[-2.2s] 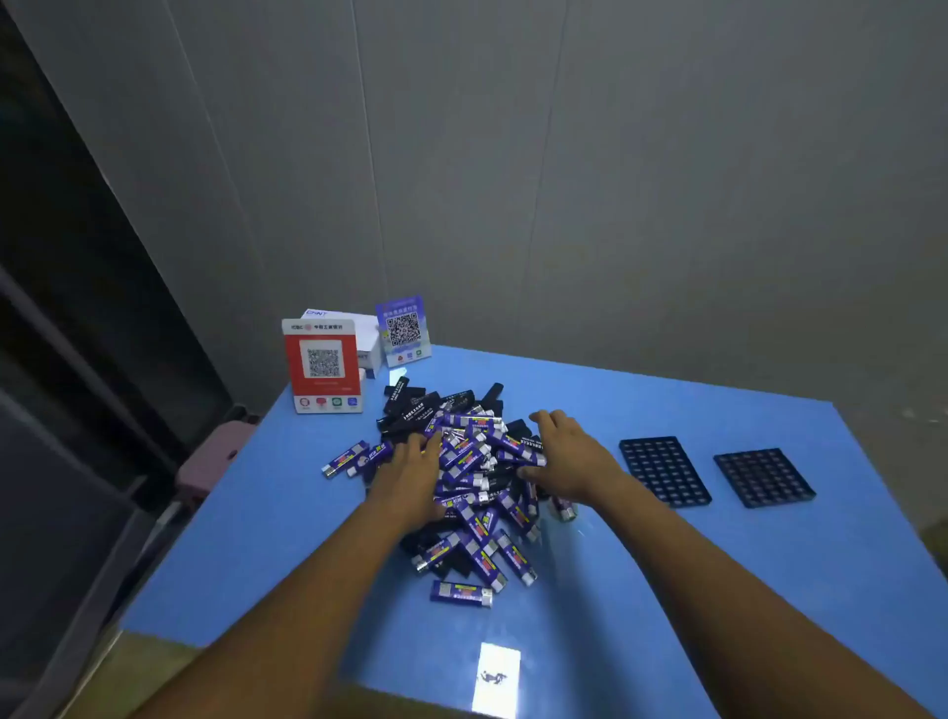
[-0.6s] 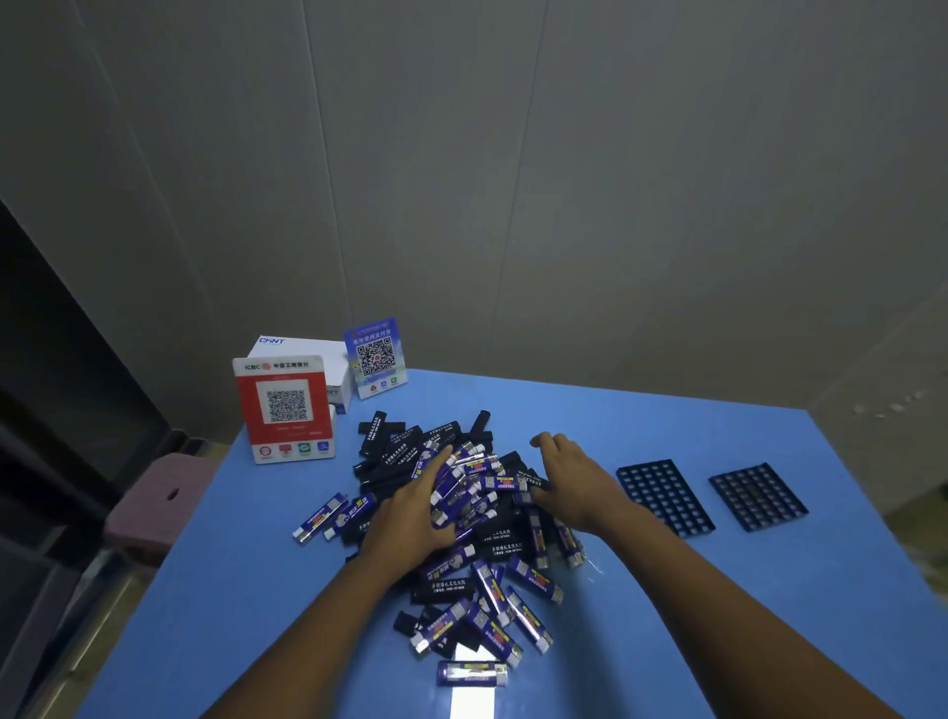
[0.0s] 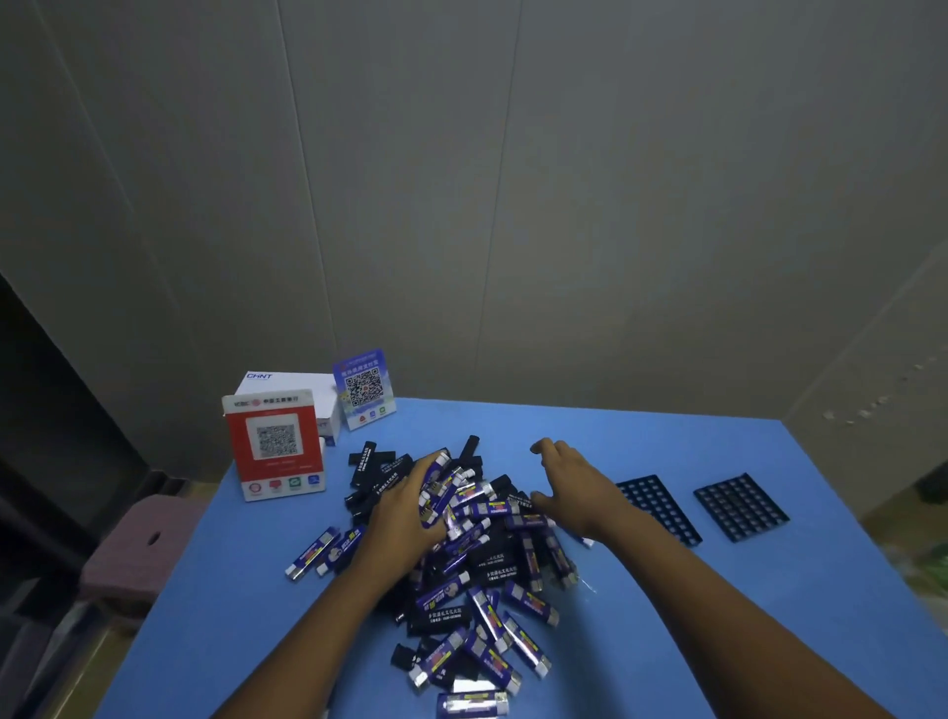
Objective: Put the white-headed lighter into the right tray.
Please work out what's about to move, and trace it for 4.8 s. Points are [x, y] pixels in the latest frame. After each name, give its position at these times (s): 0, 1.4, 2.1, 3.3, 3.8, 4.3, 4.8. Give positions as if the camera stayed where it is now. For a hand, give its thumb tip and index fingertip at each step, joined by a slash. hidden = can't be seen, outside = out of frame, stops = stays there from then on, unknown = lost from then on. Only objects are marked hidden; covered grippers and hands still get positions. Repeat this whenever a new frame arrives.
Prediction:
bunch of white-headed purple lighters: [437, 489] [723, 498] [740, 490] [717, 487] [719, 474] [739, 472] [722, 476]
white-headed purple lighter: hidden hidden [743, 461] [725, 473] [737, 465] stops
left hand: [448, 520]/[442, 448] [738, 532]/[715, 450] [757, 515]/[722, 439] [737, 506]/[698, 446] [738, 491]/[702, 435] [768, 488]/[726, 436] [747, 486]/[714, 441]
right hand: [529, 487]/[533, 444] [752, 469]/[742, 465] [758, 442]/[759, 446] [731, 463]/[729, 461] [738, 460]/[722, 446] [772, 460]/[771, 455] [764, 450]/[763, 447]

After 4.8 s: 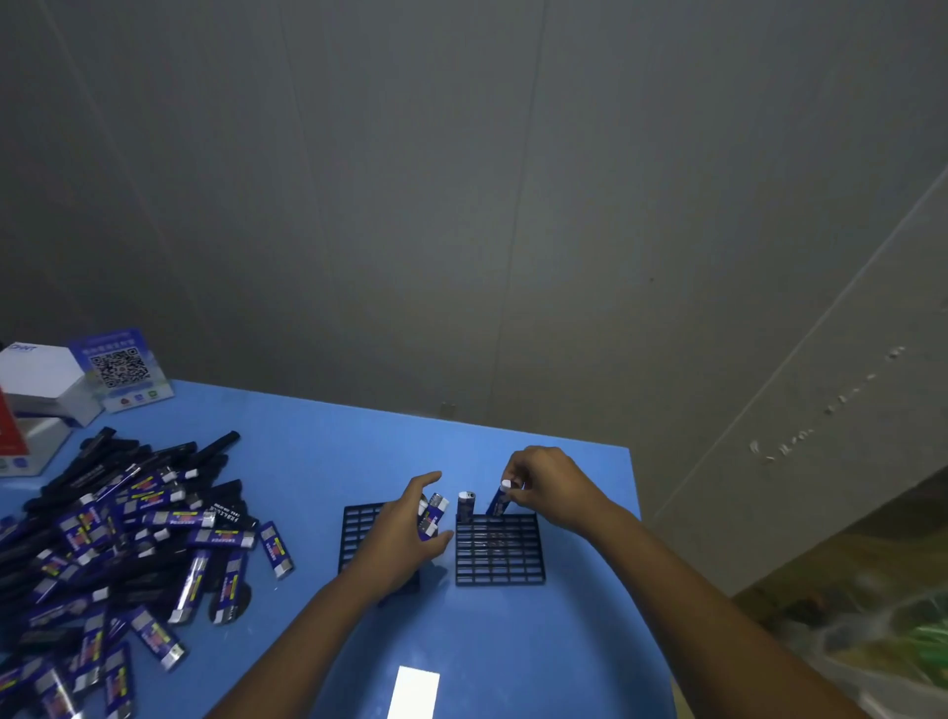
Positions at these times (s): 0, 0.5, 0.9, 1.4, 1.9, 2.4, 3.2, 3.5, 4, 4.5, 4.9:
bunch of white-headed purple lighters: [431, 516] [423, 514] [419, 510] [413, 507] [438, 504] [450, 507] [433, 512] [430, 511] stops
white-headed purple lighter: [501, 498] [483, 500] stops
white-headed purple lighter: hidden hidden hidden hidden hidden [464, 497] [507, 485] [505, 498] [497, 499] [500, 501] [491, 500]
left hand: [456, 533]/[442, 470] [445, 528]/[431, 469] [440, 524]/[427, 466] [434, 521]/[422, 464] [459, 519]/[450, 458] [475, 522]/[468, 461] [460, 525]/[449, 462] [456, 525]/[444, 463] stops
right hand: [510, 488]/[510, 484] [494, 490]/[491, 487] [490, 491]/[487, 488] [487, 490]/[485, 492] [467, 482]/[467, 476] [479, 476]/[478, 483] [503, 487]/[522, 482] [521, 486]/[517, 482] [510, 487]/[502, 484] [515, 488]/[509, 486] [501, 489]/[494, 489]

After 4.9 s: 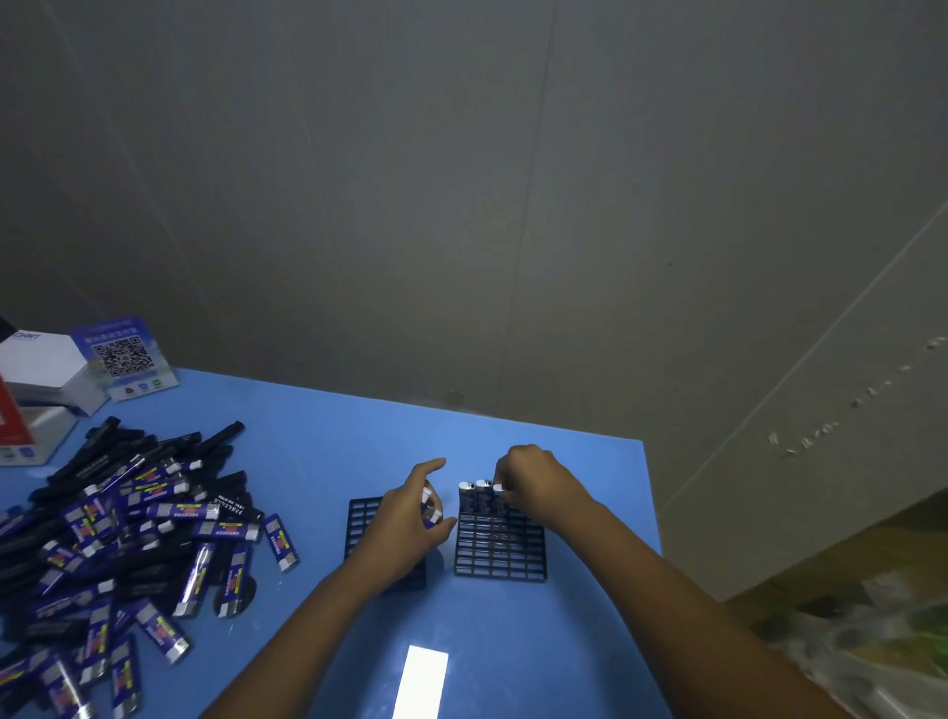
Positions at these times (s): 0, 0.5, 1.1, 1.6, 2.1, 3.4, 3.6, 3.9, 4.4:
white-headed purple lighter: hidden hidden [439, 496] [454, 468] [515, 461] [518, 498] stops
left hand: [458, 519]/[446, 459] [468, 516]/[454, 450] [470, 516]/[456, 446] [472, 515]/[463, 448] stops
right hand: [509, 485]/[502, 485] [467, 481]/[460, 484] [438, 487]/[438, 487] [472, 449]/[466, 452] [531, 447]/[538, 439] [537, 490]/[526, 489] [536, 487]/[529, 486] [535, 485]/[526, 486] [511, 469]/[512, 465]

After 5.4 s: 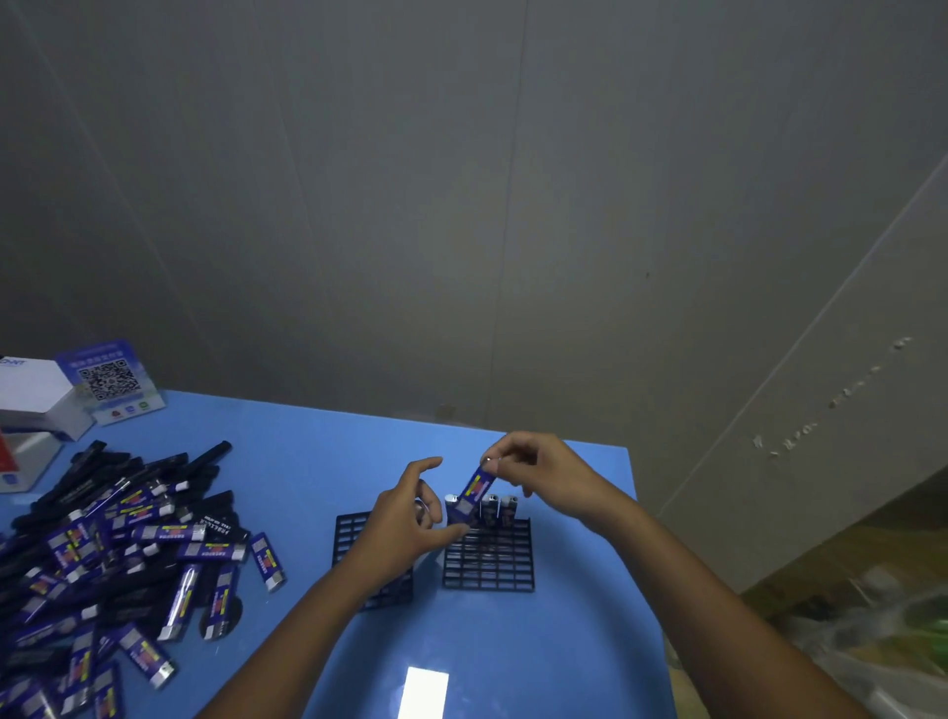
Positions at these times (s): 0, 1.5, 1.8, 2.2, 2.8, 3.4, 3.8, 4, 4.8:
bunch of white-headed purple lighters: [421, 510] [427, 507] [426, 506] [425, 504] [424, 504] [426, 511] [429, 511] [433, 512] [416, 484]
white-headed purple lighter: [476, 488] [523, 508] [523, 511] [523, 509] [523, 512] hidden hidden hidden [527, 509]
left hand: [469, 524]/[443, 455] [467, 515]/[453, 454] [465, 515]/[450, 453] [463, 512]/[448, 449] [465, 519]/[448, 448] [467, 527]/[439, 437] [473, 527]/[446, 435] [458, 526]/[457, 438] [429, 471]/[427, 419]
right hand: [486, 461]/[485, 466] [542, 496]/[531, 494] [539, 502]/[528, 502] [540, 502]/[529, 499] [524, 501]/[522, 488] [429, 506]/[422, 497] [431, 503]/[429, 498] [435, 501]/[431, 495] [423, 540]/[428, 524]

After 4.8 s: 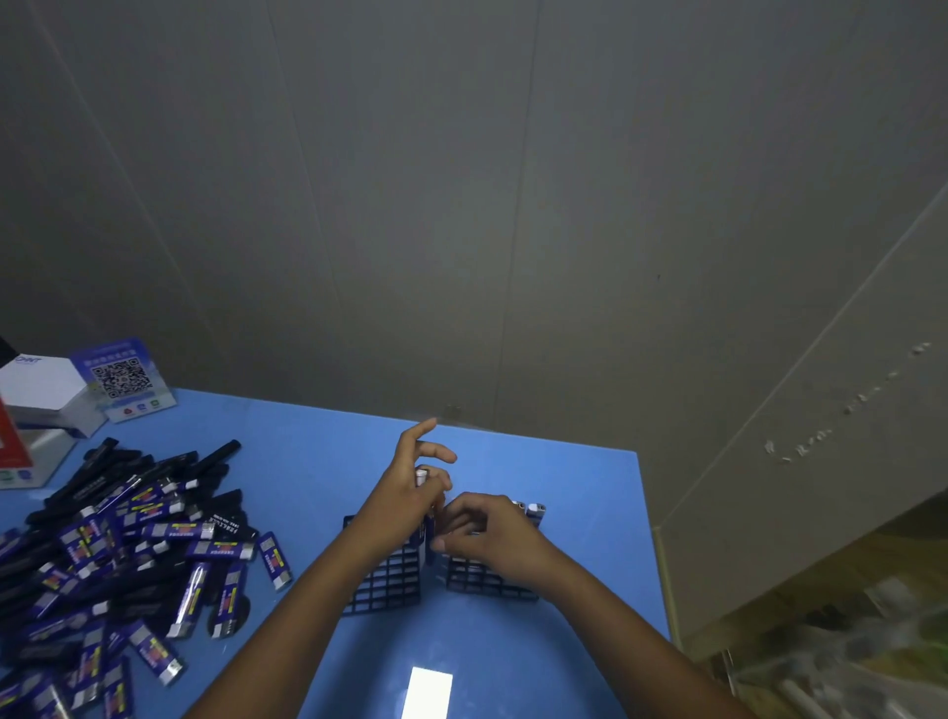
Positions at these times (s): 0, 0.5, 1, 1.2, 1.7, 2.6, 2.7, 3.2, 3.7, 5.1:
white-headed purple lighter: [434, 529] [441, 533] [471, 508] [472, 512] [462, 510] hidden hidden hidden hidden hidden
white-headed purple lighter: hidden [412, 483] [402, 496] [400, 498] [395, 506] [396, 514] [396, 513] [412, 516] [430, 505] [484, 511]
left hand: [438, 473]/[436, 421] [423, 478]/[424, 428] [407, 493]/[413, 439] [403, 497]/[409, 442] [402, 501]/[406, 448] [415, 502]/[413, 449] [413, 505]/[414, 449] [434, 516]/[425, 441] [447, 519]/[441, 455] [410, 519]/[396, 460]
right hand: [431, 543]/[436, 527] [442, 555]/[450, 539] [465, 510]/[465, 513] [458, 514]/[461, 514] [469, 505]/[465, 500] [490, 537]/[476, 525] [483, 532]/[477, 525] [420, 504]/[413, 495] [441, 495]/[444, 490] [503, 507]/[502, 515]

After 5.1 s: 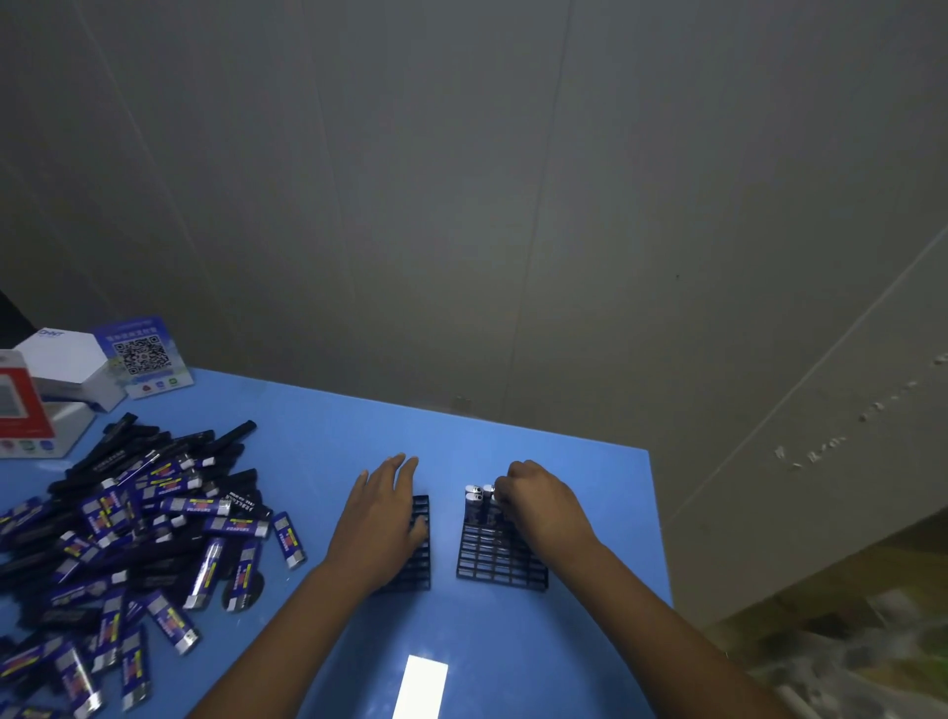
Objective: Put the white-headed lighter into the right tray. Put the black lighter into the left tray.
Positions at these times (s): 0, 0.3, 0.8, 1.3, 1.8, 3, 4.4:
bunch of black lighters: hidden hidden hidden [93, 549] [93, 549] [93, 549] [94, 496]
left hand: [424, 504]/[412, 446] [394, 516]/[381, 455] [205, 598]/[187, 518] outside outside [27, 597]/[45, 508] [29, 518]/[39, 471]
right hand: [516, 497]/[515, 505] [479, 496]/[478, 468] [290, 580]/[323, 497] [45, 663]/[101, 556] [63, 564]/[100, 487] [77, 497]/[107, 459] [110, 478]/[134, 448]

